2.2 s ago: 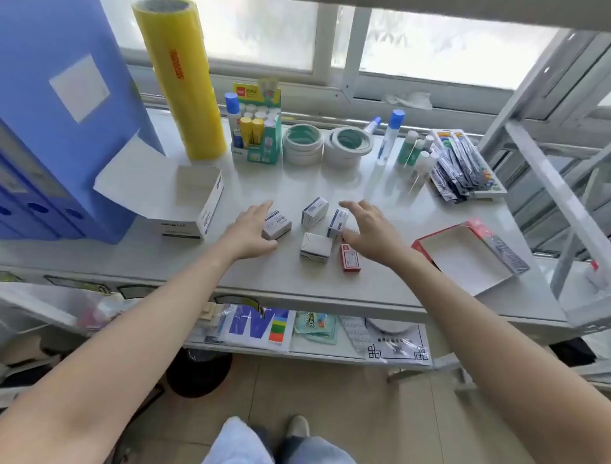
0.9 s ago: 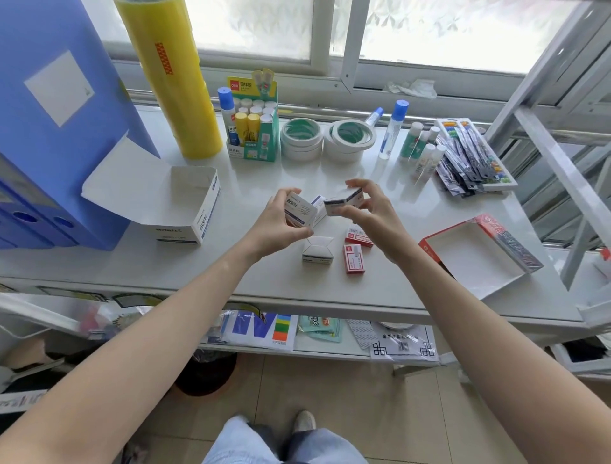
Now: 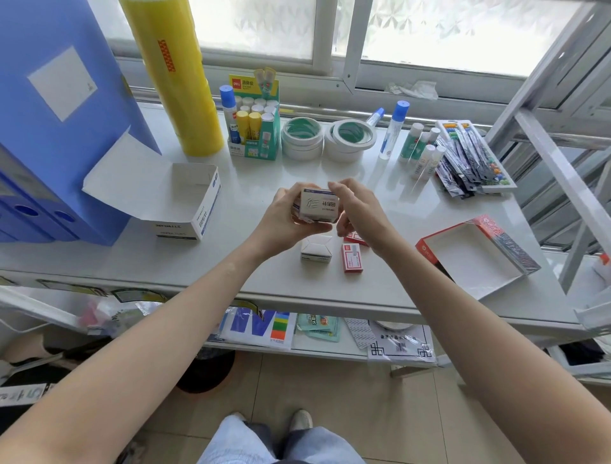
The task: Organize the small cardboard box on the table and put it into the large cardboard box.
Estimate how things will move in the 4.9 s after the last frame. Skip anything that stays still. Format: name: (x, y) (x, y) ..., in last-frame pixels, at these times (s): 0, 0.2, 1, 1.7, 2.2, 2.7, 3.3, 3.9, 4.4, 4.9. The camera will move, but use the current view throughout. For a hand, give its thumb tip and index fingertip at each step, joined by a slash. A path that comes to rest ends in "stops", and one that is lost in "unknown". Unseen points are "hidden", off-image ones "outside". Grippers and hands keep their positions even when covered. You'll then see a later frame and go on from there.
small white paper clip box: (305, 213) (304, 213) (306, 204) (326, 235) (326, 235) (319, 230) (270, 200) (232, 197) (243, 206) (220, 219)
small white paper clip box: (319, 204) (319, 203) (324, 197) (315, 186) (307, 206) (296, 200) (275, 187) (245, 184) (256, 194) (227, 207)
large white lidded cardboard box: (181, 202) (181, 202) (181, 202) (181, 202) (181, 202) (181, 202) (181, 202) (180, 193) (233, 216) (241, 217)
left hand: (329, 227)/(322, 189) (328, 226)/(314, 182) (322, 224)/(311, 174) (335, 203)/(321, 171) (331, 225)/(311, 186) (319, 216)/(298, 180) (264, 177)/(263, 171) (211, 220)/(200, 198) (227, 240)/(245, 227) (226, 227)/(199, 190)
right hand: (331, 181)/(328, 197) (321, 201)/(325, 190) (317, 181)/(316, 176) (329, 173)/(324, 180) (339, 175)/(320, 181) (320, 246)/(314, 226) (268, 207)/(278, 183) (239, 205)/(254, 197) (250, 214)/(265, 204) (225, 223)/(231, 199)

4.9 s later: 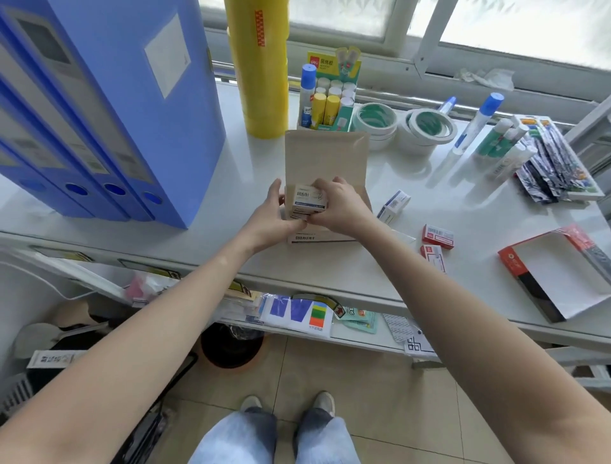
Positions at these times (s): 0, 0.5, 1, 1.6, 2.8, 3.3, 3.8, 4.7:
small white paper clip box: (394, 206) (394, 206) (394, 206) (394, 206) hidden (403, 202) (407, 174) (368, 176)
small white paper clip box: (405, 240) (405, 240) (405, 240) (405, 240) (426, 204) (443, 214) (443, 194) (410, 188)
left hand: (309, 219)/(277, 177) (295, 219)/(287, 189) (289, 209)/(294, 186) (319, 182)/(319, 154) (425, 204)/(420, 197) (402, 210)/(395, 182) (406, 177)/(399, 168) (352, 163)/(367, 178)
right hand: (307, 215)/(310, 190) (313, 217)/(325, 191) (317, 210)/(319, 201) (383, 184)/(372, 181) (425, 217)/(426, 200) (451, 214)/(452, 193) (449, 195)/(447, 187) (413, 182)/(408, 177)

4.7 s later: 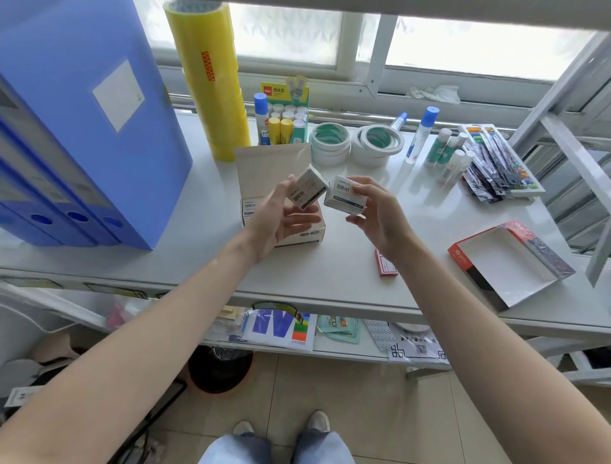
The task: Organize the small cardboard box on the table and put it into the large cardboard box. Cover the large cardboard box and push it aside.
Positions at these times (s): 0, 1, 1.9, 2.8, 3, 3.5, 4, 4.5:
small white paper clip box: (307, 188) (301, 208) (298, 212) (285, 222) stops
small white paper clip box: (346, 195) (329, 193) (300, 196) (284, 204) stops
left hand: (292, 177)/(311, 190) (302, 194)/(297, 181) (291, 180)/(303, 192) (272, 234)/(248, 195) (270, 228)/(246, 193) (269, 227)/(247, 192) (264, 224)/(250, 194) (239, 201)/(258, 193)
right hand: (349, 190)/(341, 185) (334, 186)/(326, 176) (297, 216)/(295, 179) (294, 218)/(293, 203) (296, 216)/(290, 194) (287, 224)/(298, 191) (299, 215)/(298, 201) (304, 192)/(305, 191)

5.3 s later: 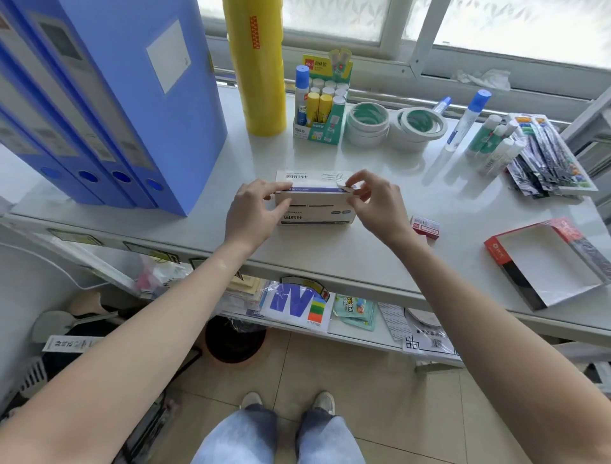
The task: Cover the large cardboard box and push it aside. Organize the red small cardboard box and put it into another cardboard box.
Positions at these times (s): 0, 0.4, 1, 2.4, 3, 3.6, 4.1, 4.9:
large white lidded cardboard box: (315, 199) (315, 198) (315, 198) (258, 173) stops
small red staple box: (420, 240) (420, 240) (420, 240) (420, 240) (420, 240) (415, 229) (434, 210) (445, 202)
small red staple box: (426, 228) (426, 228) (426, 228) (426, 228) (426, 228) (431, 222) (472, 196) (465, 216)
left hand: (290, 197)/(290, 182) (288, 212)/(288, 192) (283, 199)/(264, 179) (306, 171)/(305, 137) (429, 257)/(409, 228) (424, 242)/(424, 209) (431, 212)/(435, 202) (447, 210)/(450, 191)
right hand: (352, 196)/(346, 186) (356, 201)/(347, 193) (341, 198)/(358, 183) (336, 177)/(345, 163) (444, 234)/(442, 214) (431, 229)/(434, 218) (478, 207)/(472, 191) (462, 211)/(458, 196)

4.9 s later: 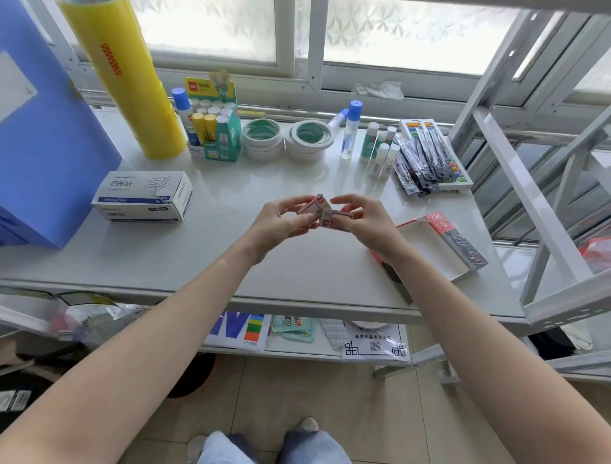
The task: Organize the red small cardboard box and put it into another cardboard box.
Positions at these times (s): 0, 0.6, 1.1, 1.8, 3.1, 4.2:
small red staple box: (313, 209) (319, 200) (338, 211) (411, 236) (374, 239) (365, 234)
small red staple box: (335, 220) (325, 210) (341, 220) (405, 244) (370, 247) (363, 243)
open red and black cardboard tray: (432, 252) (432, 252) (432, 252) (432, 252) (385, 260) (380, 259)
left hand: (313, 216)/(318, 198) (324, 220)/(319, 193) (336, 227)/(334, 193) (404, 245)/(405, 211) (360, 254)/(368, 226) (357, 249)/(348, 213)
right hand: (331, 216)/(328, 202) (327, 203)/(335, 202) (344, 212)/(346, 200) (403, 249)/(409, 240) (375, 250)/(384, 238) (383, 242)/(381, 236)

